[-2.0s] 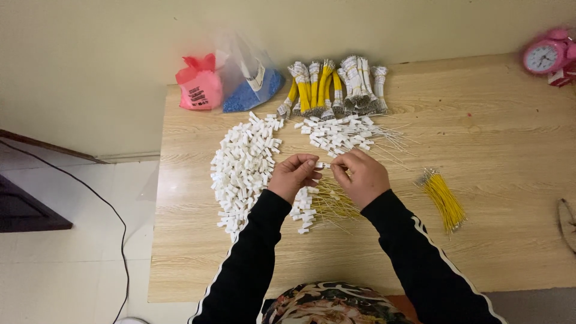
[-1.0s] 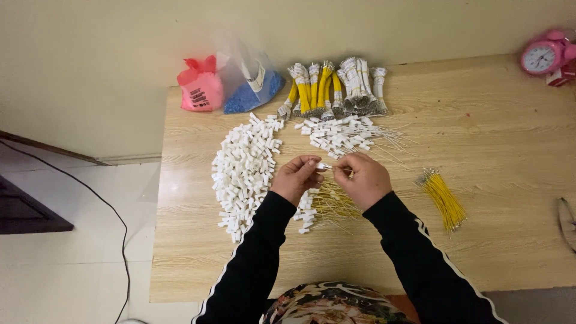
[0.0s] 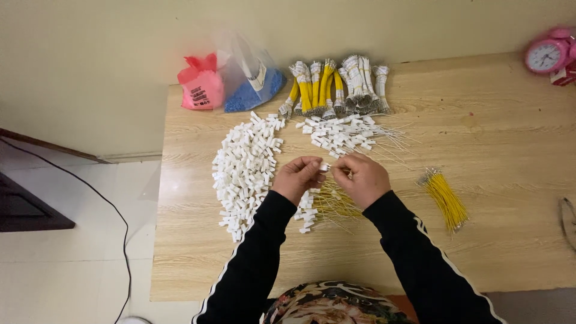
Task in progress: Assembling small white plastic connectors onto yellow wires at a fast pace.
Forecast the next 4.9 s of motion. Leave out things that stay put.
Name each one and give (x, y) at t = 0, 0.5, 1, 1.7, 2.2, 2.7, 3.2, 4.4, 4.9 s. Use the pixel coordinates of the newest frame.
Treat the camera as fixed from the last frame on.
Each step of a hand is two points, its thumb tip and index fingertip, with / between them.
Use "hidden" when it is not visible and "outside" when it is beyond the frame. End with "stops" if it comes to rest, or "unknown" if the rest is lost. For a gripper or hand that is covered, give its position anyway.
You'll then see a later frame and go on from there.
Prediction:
small white connector: (324, 167) (326, 174) (327, 164) (328, 186) stops
small bunch of yellow wires: (445, 193) (445, 193) (445, 193) (445, 193) (456, 175) (488, 170) (383, 170) (359, 157) (362, 143)
thin white wire: hidden (314, 164) (318, 159) hidden hidden hidden hidden (340, 171) (341, 177)
left hand: (318, 163)/(320, 160) (322, 172)/(323, 169) (316, 162)/(317, 157) (313, 187)/(315, 183) (311, 189)/(312, 183) (308, 186)/(308, 179) (357, 152)/(372, 143) (339, 171)/(338, 173) (338, 172)/(338, 175)
right hand: (335, 172)/(335, 172) (334, 177)/(336, 177) (337, 169)/(335, 164) (432, 176)/(445, 167) (437, 186)/(449, 183) (480, 173)/(480, 175) (358, 187)/(357, 180) (344, 176)/(352, 184) (345, 166)/(346, 178)

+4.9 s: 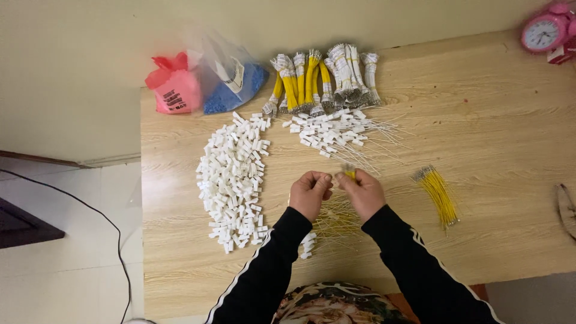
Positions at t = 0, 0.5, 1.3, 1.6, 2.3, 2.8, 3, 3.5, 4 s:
small bunch of yellow wires: (351, 175) (355, 153) (352, 150) (346, 190) (348, 253) (356, 170) (342, 170) (309, 262) (336, 291)
thin white wire: (332, 182) (305, 147) (307, 153) (299, 161) (288, 166) hidden hidden hidden hidden
white connector with wire: hidden hidden hidden hidden hidden hidden (292, 142) (304, 184) (313, 194)
left hand: (328, 177)/(329, 179) (306, 150)/(304, 146) (300, 157)/(298, 154) (292, 165)/(292, 157) (273, 161)/(277, 151) (281, 145)/(279, 138) (291, 146)/(295, 140) (294, 183)/(302, 176) (303, 191)/(312, 186)
right hand: (335, 173)/(338, 185) (341, 170)/(347, 178) (342, 166)/(345, 171) (333, 173)/(338, 182) (336, 191)/(342, 200) (347, 175)/(352, 183) (341, 166)/(344, 167) (321, 188)/(328, 185) (323, 202)/(327, 192)

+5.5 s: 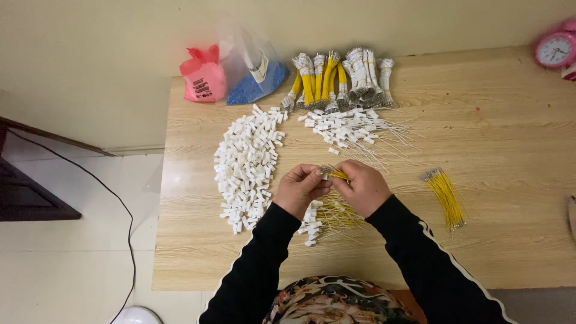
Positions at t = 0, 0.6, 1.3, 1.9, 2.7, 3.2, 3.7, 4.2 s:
small bunch of yellow wires: (338, 175) (403, 147) (358, 154) (342, 167) (344, 167) (343, 164) (385, 146) (389, 146)
white connector with wire: (334, 151) (334, 151) (323, 157) (322, 173) (322, 170) (325, 169) (321, 168) hidden
left hand: (320, 171)/(320, 171) (325, 165)/(322, 159) (324, 163)/(324, 152) (322, 172)/(323, 169) (316, 166)/(322, 166) (319, 163)/(323, 162) (324, 165)/(323, 163) (325, 150)/(326, 142)
right hand: (333, 180)/(335, 175) (391, 148)/(391, 160) (350, 156)/(345, 159) (334, 173)/(336, 178) (333, 173)/(338, 170) (335, 173)/(338, 170) (373, 146)/(373, 154) (384, 145)/(379, 160)

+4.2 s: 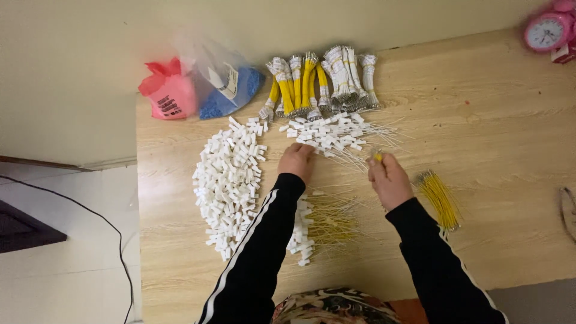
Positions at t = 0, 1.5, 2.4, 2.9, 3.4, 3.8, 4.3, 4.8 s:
small bunch of yellow wires: (378, 158) (331, 191) (332, 191) (332, 200) (338, 198) (333, 198) (331, 198) (331, 190)
left hand: (311, 157)/(312, 149) (306, 193)/(310, 193) (308, 198)/(310, 197) (308, 196)/(311, 195) (298, 196)/(298, 185) (296, 198)/(294, 184) (302, 198)/(298, 185) (305, 196)/(301, 185)
right hand: (372, 159)/(368, 174) (325, 194)/(328, 215) (318, 199)/(324, 204) (314, 208)/(320, 200) (324, 202)/(324, 194) (321, 203)/(327, 199) (317, 206)/(326, 203) (323, 198)/(329, 197)

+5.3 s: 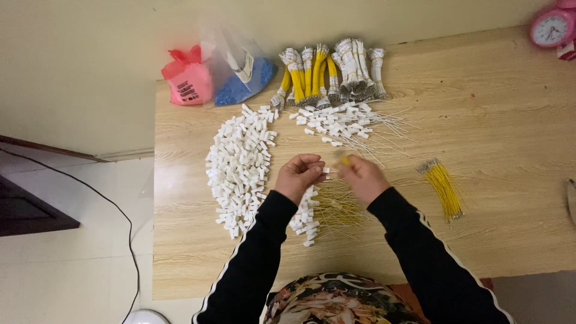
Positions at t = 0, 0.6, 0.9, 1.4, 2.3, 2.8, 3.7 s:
small bunch of yellow wires: (345, 160) (393, 145) (383, 144) (335, 155) (342, 163) (335, 167) (339, 152)
white connector with wire: hidden hidden hidden (321, 157) (318, 171) (318, 171) (323, 162)
left hand: (322, 170)/(318, 159) (337, 152)/(334, 143) (339, 151)/(337, 144) (321, 159)/(321, 154) (314, 169)/(314, 161) (313, 166)/(315, 163) (319, 159)/(319, 156)
right hand: (341, 167)/(340, 168) (386, 144)/(384, 156) (374, 145)/(376, 157) (330, 163)/(333, 166) (331, 172)/(334, 173) (327, 174)/(333, 170) (334, 156)/(333, 167)

